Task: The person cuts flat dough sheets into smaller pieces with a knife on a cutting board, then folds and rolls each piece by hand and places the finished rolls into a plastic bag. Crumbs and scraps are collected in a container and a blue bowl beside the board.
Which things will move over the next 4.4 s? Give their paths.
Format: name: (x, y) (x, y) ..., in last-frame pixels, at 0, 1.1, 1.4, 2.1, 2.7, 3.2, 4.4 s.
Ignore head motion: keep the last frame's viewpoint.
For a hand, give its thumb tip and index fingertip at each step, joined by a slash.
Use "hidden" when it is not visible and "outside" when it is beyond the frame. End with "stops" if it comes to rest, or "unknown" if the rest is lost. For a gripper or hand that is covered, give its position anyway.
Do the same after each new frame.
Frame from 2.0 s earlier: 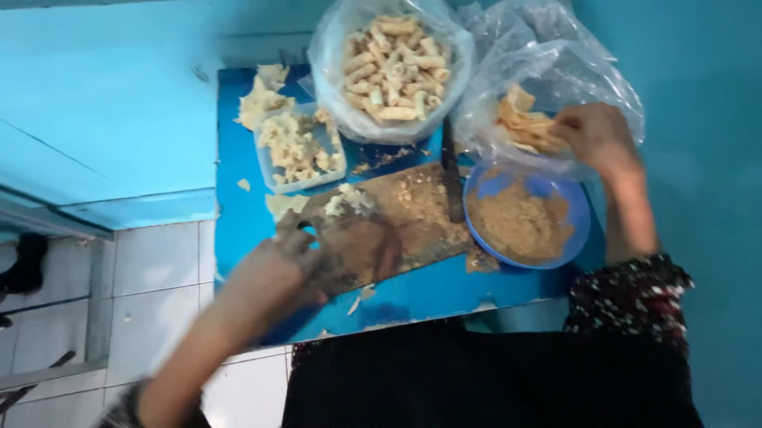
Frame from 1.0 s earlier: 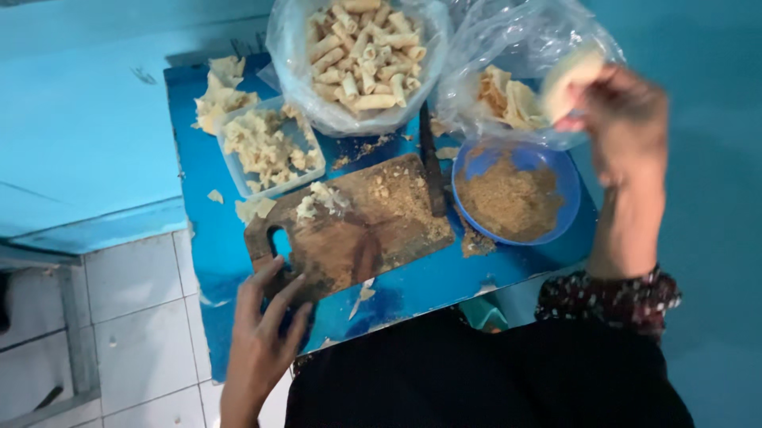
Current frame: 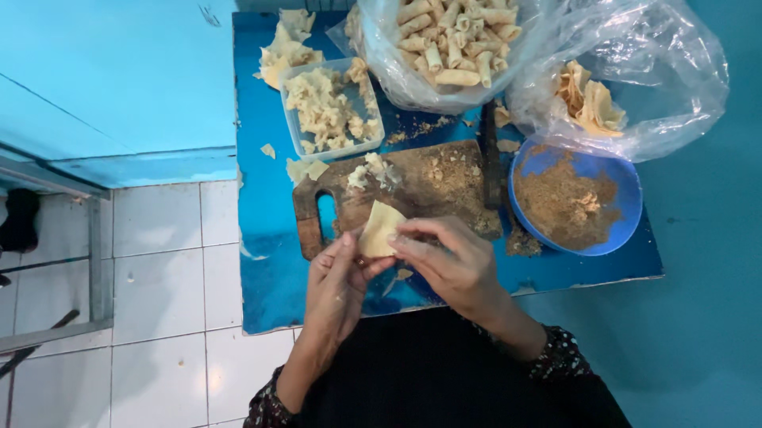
stack of dough sheets: hidden (596, 106) (608, 104) (295, 248) (277, 266) stops
pale dough sheet: hidden hidden hidden hidden hidden (283, 266) (373, 225)
left hand: (348, 236)/(375, 222) (387, 275)/(378, 242) (388, 273)/(378, 240) (253, 298)/(242, 282) (292, 298)/(256, 269) (281, 285)/(253, 274) (377, 271)/(370, 245)
right hand: (405, 256)/(396, 240) (600, 99)/(614, 92) (616, 95)/(624, 87) (325, 266)/(303, 249) (299, 280)/(290, 273) (283, 265)/(287, 258) (400, 260)/(382, 246)

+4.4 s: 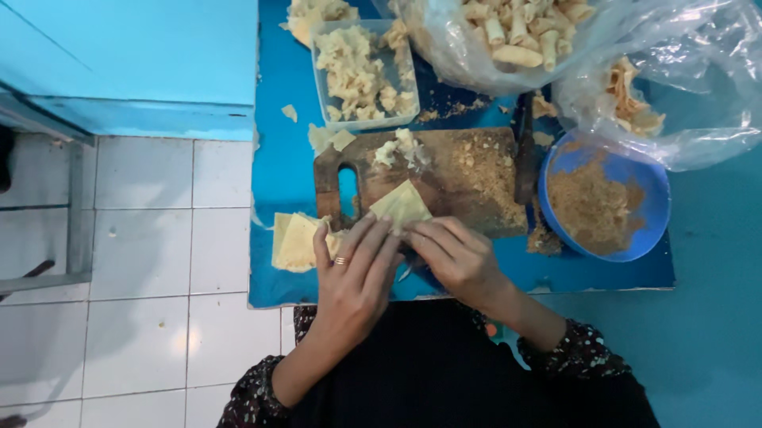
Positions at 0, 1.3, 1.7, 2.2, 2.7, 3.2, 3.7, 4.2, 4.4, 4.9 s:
dark kitchen knife: (524, 147) (524, 147) (523, 132) (571, 144) (723, 114) (571, 75) (536, 108) stops
blue bowl of brown crumbs: (605, 196) (605, 196) (605, 196) (605, 196) (605, 196) (605, 196) (605, 196) (603, 210) (642, 241) (579, 202)
left hand: (398, 255)/(395, 229) (417, 268)/(411, 232) (413, 266)/(410, 232) (408, 267)/(409, 233) (408, 264)/(410, 231) (406, 265)/(409, 235) (405, 265)/(408, 233) (404, 266)/(406, 235) stops
right hand: (422, 248)/(407, 231) (430, 226)/(421, 178) (516, 189)/(527, 138) (611, 172)/(631, 131) outside (561, 92)/(591, 46) (642, 198)/(675, 171) (667, 239)/(676, 217) (700, 278)/(716, 259) (635, 223)/(657, 198)

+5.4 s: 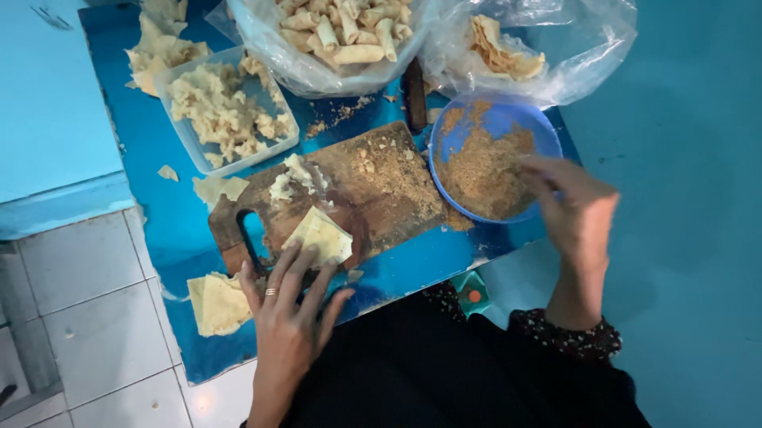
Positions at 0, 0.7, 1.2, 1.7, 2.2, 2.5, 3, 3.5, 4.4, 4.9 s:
pale dough sheet: (319, 239) (319, 239) (319, 239) (314, 236) (317, 236) (318, 236) (317, 232) (320, 230) (316, 228) (323, 218)
left hand: (348, 292)/(332, 263) (310, 260)/(294, 261) (308, 257)/(296, 266) (324, 263)/(315, 258) (323, 268)/(319, 246) (320, 274)/(316, 250) (314, 247)/(302, 240) (314, 246)/(306, 240) (314, 245)/(315, 232) (317, 246)/(304, 252)
right hand: (527, 175)/(529, 158) (361, 233)/(358, 218) (358, 246)/(344, 218) (351, 248)/(340, 237) (348, 247)/(341, 234) (348, 265)/(336, 240) (336, 240)/(327, 230) (338, 238)/(338, 228) (333, 239)/(328, 226) (315, 208)/(319, 192)

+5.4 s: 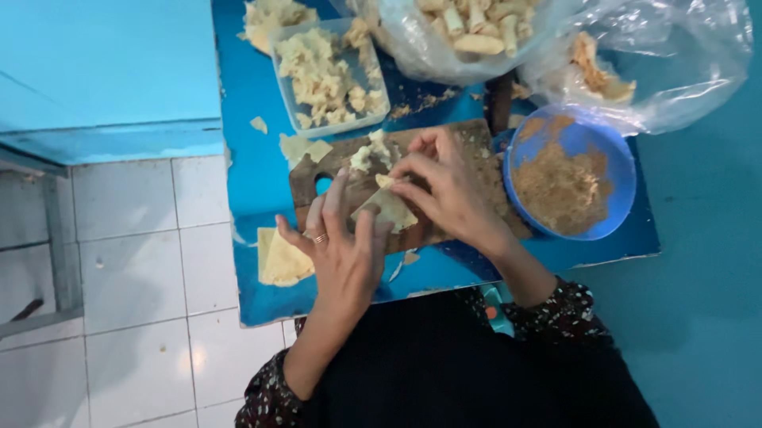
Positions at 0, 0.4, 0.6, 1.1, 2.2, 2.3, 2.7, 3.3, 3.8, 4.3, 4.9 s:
pale dough sheet: (388, 182) (434, 152) hidden hidden hidden hidden hidden hidden hidden hidden hidden
left hand: (384, 221)/(368, 220) (385, 228)/(365, 212) (369, 225)/(352, 206) (364, 225)/(355, 213) (367, 220)/(360, 217) (369, 219)/(363, 220) (376, 221)/(376, 204) (373, 227)/(370, 209) (373, 214)/(368, 205) (381, 217)/(378, 208) (375, 219)/(377, 204)
right hand: (399, 191)/(401, 171) (447, 170)/(444, 147) (517, 31)/outside (533, 200)/(530, 187) (418, 226)/(423, 210) (417, 225)/(422, 214) (413, 221)/(411, 211) (394, 248)/(390, 214) (395, 215)/(398, 200) stops

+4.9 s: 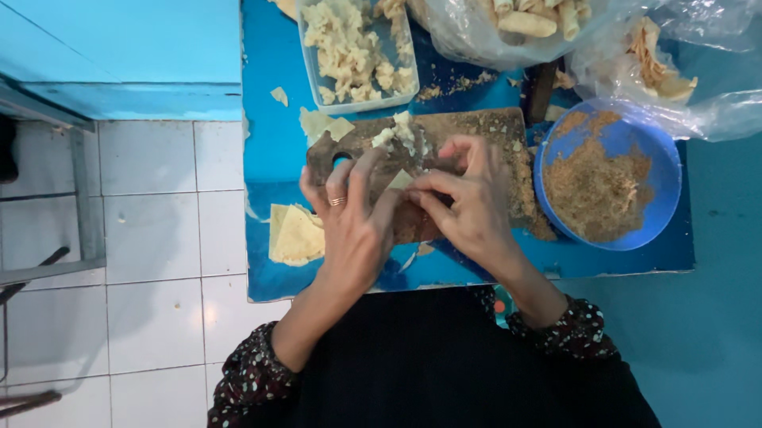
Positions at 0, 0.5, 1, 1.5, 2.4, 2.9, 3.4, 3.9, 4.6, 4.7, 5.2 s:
pale dough sheet: hidden hidden hidden hidden (372, 214) (374, 197) (387, 202) (396, 200) stops
torn dough sheet: hidden hidden hidden hidden hidden (360, 217) (343, 232) (415, 239) (409, 222) stops
left hand: (391, 206)/(395, 190) (339, 219)/(361, 175) (283, 227)/(272, 206) (296, 235)/(285, 230) (350, 238)/(343, 198) (352, 224)/(345, 196) (332, 231)/(330, 207) (383, 253)/(383, 241) (386, 252)/(393, 218) stops
right hand: (415, 198)/(417, 187) (406, 159)/(410, 143) (400, 190)/(406, 176) unknown

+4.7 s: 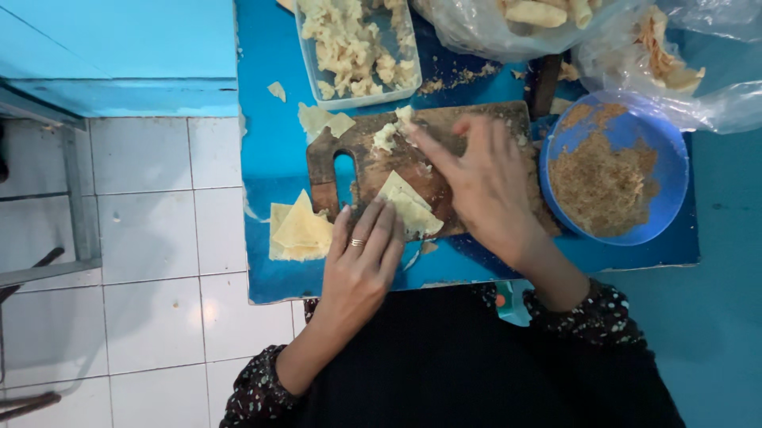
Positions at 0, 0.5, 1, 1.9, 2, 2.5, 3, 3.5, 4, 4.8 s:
left hand: (390, 247)/(395, 216) (388, 250)/(395, 217) (387, 249)/(394, 221) (387, 249)/(393, 218) (386, 251)/(393, 218) (376, 248)/(390, 216) (356, 240)/(352, 221) (377, 238)/(369, 235) (392, 240)/(391, 232) (395, 249)/(392, 229)
right hand: (459, 164)/(415, 124) (455, 195)/(410, 189) (444, 187)/(404, 154) (439, 190)/(411, 163) (432, 203)/(399, 182) (497, 222)/(475, 184) (566, 201)/(576, 171) (412, 234)/(408, 217) (433, 243)/(440, 212) (422, 228)/(421, 212)

